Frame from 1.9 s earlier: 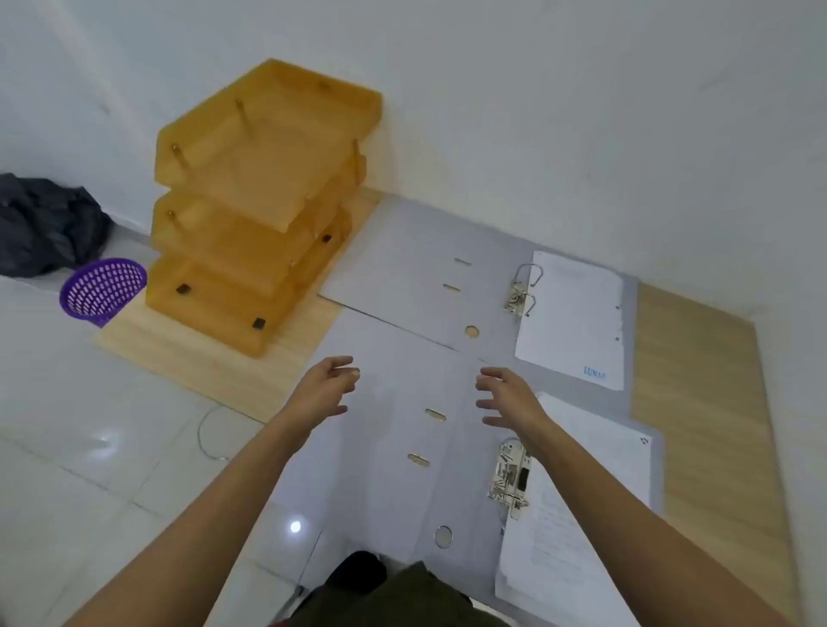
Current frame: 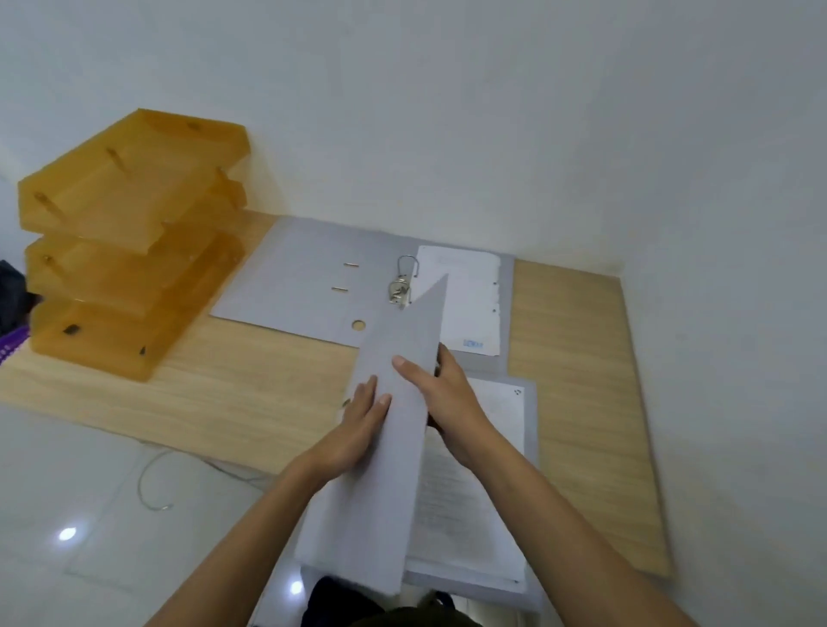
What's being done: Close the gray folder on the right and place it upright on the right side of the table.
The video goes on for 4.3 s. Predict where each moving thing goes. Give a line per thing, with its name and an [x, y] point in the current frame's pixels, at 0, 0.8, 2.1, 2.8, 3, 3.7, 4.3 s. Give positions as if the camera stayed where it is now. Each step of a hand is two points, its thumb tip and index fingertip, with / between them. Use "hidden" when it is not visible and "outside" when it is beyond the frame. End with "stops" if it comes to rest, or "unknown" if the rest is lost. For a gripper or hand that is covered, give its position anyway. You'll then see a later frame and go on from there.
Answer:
gray lever arch folder: [420, 472] [450, 471] [505, 426] [605, 348] [621, 332] [660, 286] [674, 269]
left hand: [393, 394]/[379, 374] [415, 464]/[371, 428] [517, 365]/[532, 386] [570, 408]/[571, 332] [583, 405]/[584, 316] [651, 353]/[632, 286] [677, 331]/[653, 273]
right hand: [395, 361]/[408, 339] [467, 457]/[491, 406] [548, 378]/[553, 380] [555, 387]/[595, 357] [591, 382]/[614, 364] [671, 363]/[663, 353] [681, 343]/[669, 338]

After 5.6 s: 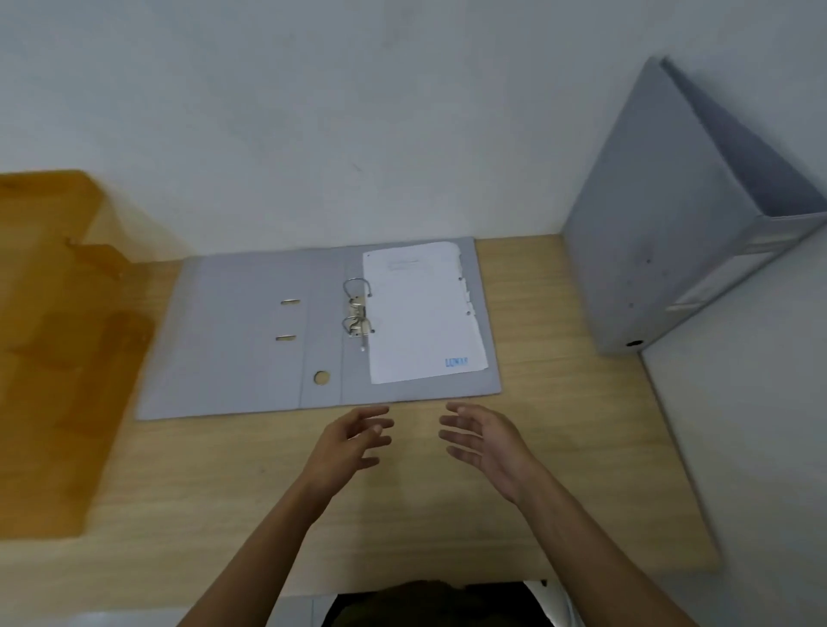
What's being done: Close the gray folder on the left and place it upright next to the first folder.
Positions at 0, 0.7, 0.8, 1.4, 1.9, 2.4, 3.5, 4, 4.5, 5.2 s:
gray lever arch folder: [323, 327] [323, 327] [323, 327] [344, 351] [354, 386] [322, 388] [387, 372] [395, 388] [392, 393] [399, 387]
left hand: [378, 425]/[388, 409] [184, 407]/[192, 391] [172, 397]/[181, 382] [178, 409]/[158, 383] [176, 436]/[154, 428] [114, 420]/[111, 421] [299, 424]/[289, 378] [310, 440]/[300, 394] [318, 446]/[309, 401] [326, 346]/[369, 356]
right hand: [458, 412]/[444, 411] [276, 372]/[270, 377] [259, 360]/[255, 361] [250, 428]/[254, 372] [231, 432]/[250, 392] [166, 386]/[198, 369] [386, 339]/[405, 339] [365, 389]/[375, 340] [369, 423]/[386, 370] [365, 347]/[401, 333]

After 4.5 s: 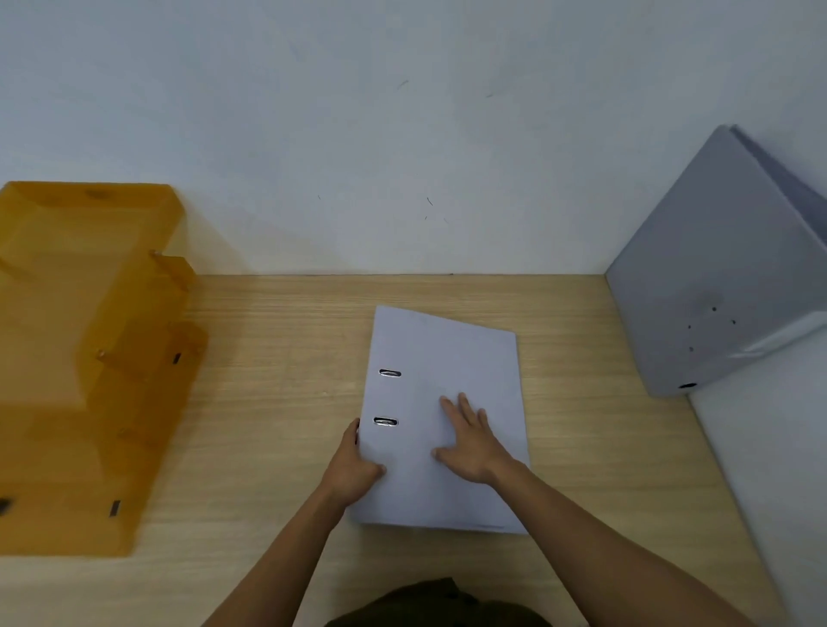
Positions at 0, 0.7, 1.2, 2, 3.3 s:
gray lever arch folder: [442, 420] [457, 415] [542, 354] [668, 325] [670, 278]
left hand: [386, 472]/[371, 424] [414, 371]/[447, 384] [579, 354]/[572, 337] [685, 419]/[652, 327] [688, 357]/[659, 281]
right hand: [433, 450]/[446, 397] [449, 375]/[473, 362] [586, 325]/[581, 291] [707, 397]/[747, 342] [716, 346]/[741, 352]

